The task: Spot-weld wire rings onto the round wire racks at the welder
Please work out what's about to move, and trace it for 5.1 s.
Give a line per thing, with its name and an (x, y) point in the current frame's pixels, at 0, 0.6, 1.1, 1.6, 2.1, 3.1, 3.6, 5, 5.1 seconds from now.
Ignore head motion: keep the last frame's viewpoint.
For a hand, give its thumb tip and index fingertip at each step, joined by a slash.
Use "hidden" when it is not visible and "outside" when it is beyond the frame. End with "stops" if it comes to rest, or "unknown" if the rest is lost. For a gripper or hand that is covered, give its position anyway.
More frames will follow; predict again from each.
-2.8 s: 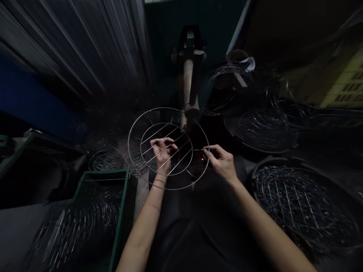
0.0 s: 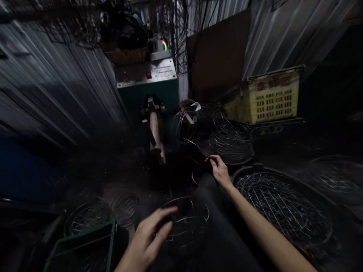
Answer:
round wire rack: (183, 221) (183, 221) (183, 221) (183, 221) (183, 221) (178, 210) (162, 183) (162, 174) (162, 174)
thin wire ring: (196, 153) (207, 152) (237, 135) (190, 204) (192, 229) (177, 204) (162, 179) (162, 170) (162, 170)
left hand: (171, 229)/(175, 214) (186, 144)/(188, 133) (199, 131)/(202, 128) (157, 205)/(167, 198) (177, 215)/(181, 206) (169, 202)/(170, 205) (156, 179)/(157, 185) (155, 169)/(158, 172) (155, 169)/(158, 172)
right hand: (211, 160)/(209, 159) (233, 155)/(231, 154) (260, 162)/(261, 160) (233, 186)/(220, 181) (197, 217)/(189, 211) (190, 193)/(182, 191) (174, 173)/(168, 173) (170, 164)/(167, 163) (170, 164)/(167, 163)

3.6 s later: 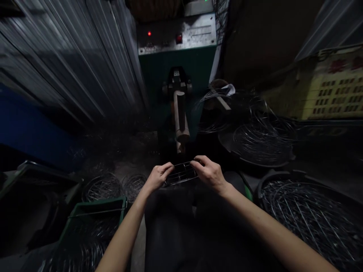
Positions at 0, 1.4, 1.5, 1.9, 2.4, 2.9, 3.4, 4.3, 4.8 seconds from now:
round wire rack: (181, 174) (181, 164) (181, 164) (180, 164) (181, 166) (187, 164) (182, 171) (179, 162) (183, 162)
thin wire ring: (181, 168) (180, 159) (180, 159) (180, 158) (181, 161) (186, 158) (182, 167) (180, 158) (185, 157)
left hand: (174, 168)/(174, 174) (173, 156)/(175, 160) (173, 156)/(175, 160) (173, 155)/(174, 160) (173, 155)/(174, 159) (167, 158)/(171, 158) (180, 167)/(182, 164) (179, 157)/(180, 153) (180, 157)/(177, 155)
right hand: (196, 165)/(189, 163) (192, 154)/(187, 152) (191, 154)/(187, 152) (191, 153)/(187, 152) (191, 153)/(185, 151) (203, 154)/(201, 155) (191, 166)/(185, 164) (188, 152)/(186, 152) (202, 150)/(199, 149)

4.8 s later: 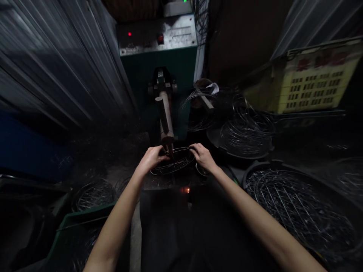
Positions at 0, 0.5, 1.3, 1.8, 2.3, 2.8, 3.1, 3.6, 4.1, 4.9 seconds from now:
round wire rack: (172, 162) (169, 164) (169, 170) (167, 165) (168, 164) (173, 162) (172, 163) (186, 197) (184, 197) (172, 167)
thin wire ring: (174, 157) (170, 159) (169, 164) (168, 160) (169, 160) (175, 156) (172, 158) (186, 192) (184, 192) (172, 163)
left hand: (169, 158)/(165, 155) (163, 160)/(161, 150) (166, 157)/(165, 158) (165, 153)/(165, 154) (165, 152)/(165, 154) (164, 152)/(163, 154) (160, 151)/(161, 150) (177, 188)/(175, 190) (173, 189)/(173, 190) (166, 161)/(166, 162)
right hand: (190, 149)/(187, 148) (179, 154)/(179, 154) (176, 157)/(174, 157) (175, 153)/(174, 153) (177, 152)/(175, 151) (193, 151)/(191, 152) (184, 155)/(182, 155) (200, 194)/(197, 193) (201, 193)/(196, 190) (180, 162)/(176, 161)

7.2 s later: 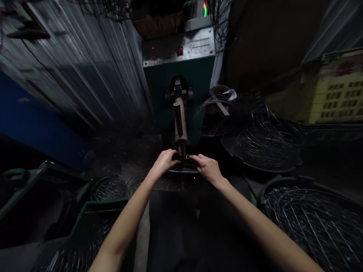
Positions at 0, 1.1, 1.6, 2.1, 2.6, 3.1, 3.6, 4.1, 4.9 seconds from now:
right hand: (195, 160)/(189, 158) (186, 160)/(187, 159) (187, 156)/(186, 155) (207, 156)/(205, 155) (195, 162)/(193, 163) (190, 159)/(187, 158) (186, 161)/(189, 162) (187, 158)/(187, 157) (207, 155)/(203, 154)

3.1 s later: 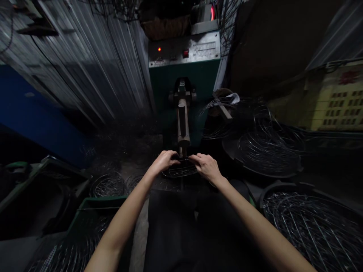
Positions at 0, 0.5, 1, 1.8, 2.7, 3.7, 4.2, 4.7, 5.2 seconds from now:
round wire rack: (180, 168) (182, 165) (180, 165) (186, 165) (183, 166) (178, 164) (185, 165) (183, 168) (188, 176)
thin wire ring: (181, 163) (182, 162) (180, 161) (187, 162) (183, 163) (179, 160) (187, 161) (184, 165) (189, 170)
right hand: (191, 160)/(189, 159) (187, 162)/(191, 163) (189, 159)/(188, 158) (208, 157)/(205, 156) (187, 165)/(188, 163) (188, 156)/(187, 156) (209, 157)/(206, 156) (192, 164)/(190, 165) (199, 174)/(196, 172)

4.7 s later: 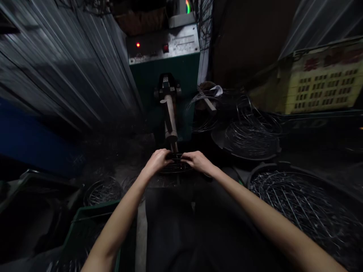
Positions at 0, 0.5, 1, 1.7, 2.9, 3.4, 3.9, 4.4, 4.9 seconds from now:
round wire rack: (175, 165) (180, 171) (175, 174) (175, 173) (177, 165) (178, 165) stops
thin wire ring: (175, 161) (180, 166) (176, 168) (176, 168) (177, 160) (177, 159) stops
left hand: (171, 161)/(171, 155) (171, 166)/(171, 161) (169, 168)/(169, 163) (167, 164)/(168, 165) (171, 160)/(169, 156) (171, 158)/(168, 154) (171, 155)/(168, 150) stops
right hand: (183, 160)/(181, 160) (190, 168)/(187, 166) (190, 167)/(187, 166) (187, 168)/(186, 165) (190, 157)/(190, 156) (190, 155)/(190, 154) (190, 153)/(189, 151) stops

